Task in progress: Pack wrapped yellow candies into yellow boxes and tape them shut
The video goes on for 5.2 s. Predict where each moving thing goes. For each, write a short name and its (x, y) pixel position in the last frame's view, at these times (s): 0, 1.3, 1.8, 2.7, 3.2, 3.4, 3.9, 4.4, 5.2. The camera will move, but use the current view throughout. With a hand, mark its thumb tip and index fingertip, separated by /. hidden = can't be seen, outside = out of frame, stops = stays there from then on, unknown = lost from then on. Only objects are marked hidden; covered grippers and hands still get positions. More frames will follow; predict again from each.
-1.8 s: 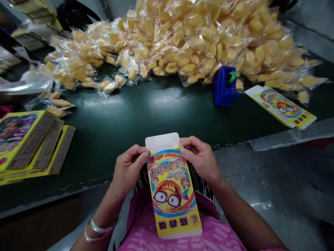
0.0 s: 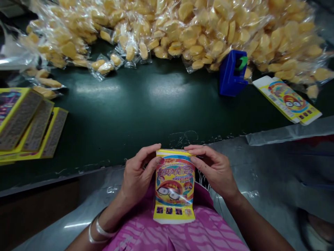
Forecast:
yellow printed candy box: (174, 185) hidden hidden (167, 189) (169, 186) (168, 188) (168, 190) (170, 186) (168, 190)
piece of clear tape: hidden hidden hidden hidden (154, 141) (160, 153) (161, 152) (156, 147) hidden
right hand: (189, 157)/(189, 156) (241, 66)/(238, 74) (240, 76)/(236, 79) (170, 170)/(161, 140) (171, 163)/(167, 140) (174, 151)/(164, 149) (168, 169)/(163, 152) (170, 158)/(164, 140) (162, 174)/(164, 153)

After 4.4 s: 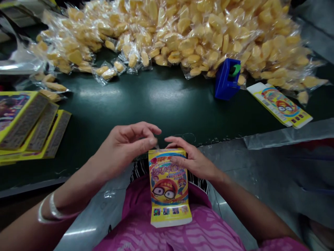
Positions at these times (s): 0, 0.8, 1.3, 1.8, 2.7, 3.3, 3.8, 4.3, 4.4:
yellow printed candy box: (169, 185) (167, 187) (169, 187) (167, 189) (168, 187) (166, 191) (168, 191) (167, 193) (168, 195)
piece of clear tape: (156, 146) hidden hidden (158, 154) (162, 145) (155, 130) (165, 154) (165, 155) (166, 157)
left hand: (160, 140)/(156, 147) (169, 151)/(166, 155) (165, 154)/(163, 161) (164, 152)/(156, 158) (166, 139)/(157, 145) (157, 123)/(156, 132) (171, 154)/(164, 158) (172, 154)/(162, 157) (172, 157)/(162, 159)
right hand: (169, 158)/(164, 140) (161, 172)/(163, 153) (168, 162)/(165, 150) (166, 155)/(163, 153) (164, 152)/(164, 155) (165, 152)/(163, 156) (169, 152)/(161, 150) (164, 164)/(166, 152) (165, 167)/(170, 148)

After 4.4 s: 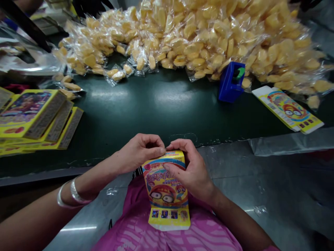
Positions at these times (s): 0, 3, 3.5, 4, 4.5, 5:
yellow printed candy box: (166, 188) hidden (168, 108) (181, 125) (186, 141) (199, 141)
large bunch of wrapped yellow candies: hidden (200, 53) (168, 78) (159, 84) (156, 80) (156, 80)
handful of wrapped yellow candies: hidden hidden hidden (170, 108) (166, 116) (171, 120)
left hand: (171, 153)/(162, 155) (229, 13)/(230, 1) (190, 37)/(188, 35) (173, 33)/(173, 27) (165, 117)/(172, 115) (172, 112)/(178, 115)

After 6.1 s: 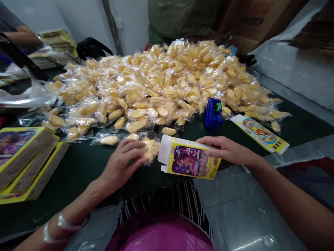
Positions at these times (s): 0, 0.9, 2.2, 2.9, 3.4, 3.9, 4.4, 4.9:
yellow printed candy box: (190, 159) (188, 168) (181, 161) (182, 162) (181, 160) (178, 163) (172, 147) (169, 165)
handful of wrapped yellow candies: (150, 150) (164, 154) hidden hidden hidden hidden hidden hidden
few wrapped yellow candies: hidden (136, 138) (145, 144) (157, 151) (159, 157) hidden hidden hidden
single wrapped yellow candy: hidden hidden (126, 169) (112, 144) stops
left hand: (147, 156)/(149, 156) (158, 153)/(163, 150) (147, 145)/(149, 142) (149, 145)/(150, 141) (161, 152)/(161, 152) (172, 147)/(173, 137) (153, 147)/(141, 136) (149, 144)/(143, 139)
right hand: (203, 150)/(194, 146) (192, 187)/(189, 154) (190, 175)/(182, 151) (191, 176)/(182, 151) (190, 175)/(182, 150) (187, 174)/(180, 152) (173, 166)/(181, 142) (172, 154)/(176, 133)

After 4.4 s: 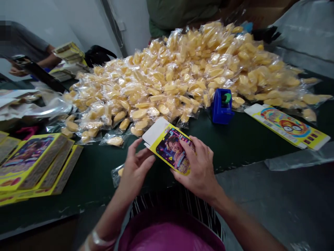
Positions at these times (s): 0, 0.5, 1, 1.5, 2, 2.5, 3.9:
yellow printed candy box: (172, 148) (168, 166) (156, 181) (158, 215) (162, 233) (159, 236) (161, 231)
left hand: (150, 149)/(140, 137) (147, 146)/(143, 140) (129, 156)/(129, 149) (140, 192)/(140, 180) (145, 188)/(142, 188) (156, 196)/(151, 196) (150, 187)/(154, 191)
right hand: (174, 167)/(180, 142) (171, 155)/(176, 132) (160, 168)/(168, 143) (167, 193)/(170, 173) (178, 189)/(182, 183) (175, 199)/(178, 200) (180, 210)/(175, 190)

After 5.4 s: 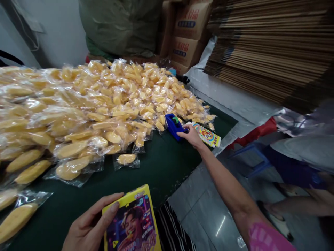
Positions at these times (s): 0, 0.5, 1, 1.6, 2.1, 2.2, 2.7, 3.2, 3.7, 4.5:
yellow printed candy box: hidden hidden hidden (129, 246) (130, 236) (129, 233) (129, 236) (127, 235) outside outside
piece of clear tape: hidden hidden hidden hidden (93, 185) (109, 200) (114, 198) (118, 191) (110, 221) hidden
right hand: (178, 132)/(182, 127) (186, 121)/(184, 124) (185, 130)/(184, 131) (129, 228)/(119, 183) (128, 215)/(129, 173) (128, 212)/(126, 182) (129, 209)/(129, 186) (128, 210)/(129, 187) (123, 243)/(115, 228) outside/(121, 229)

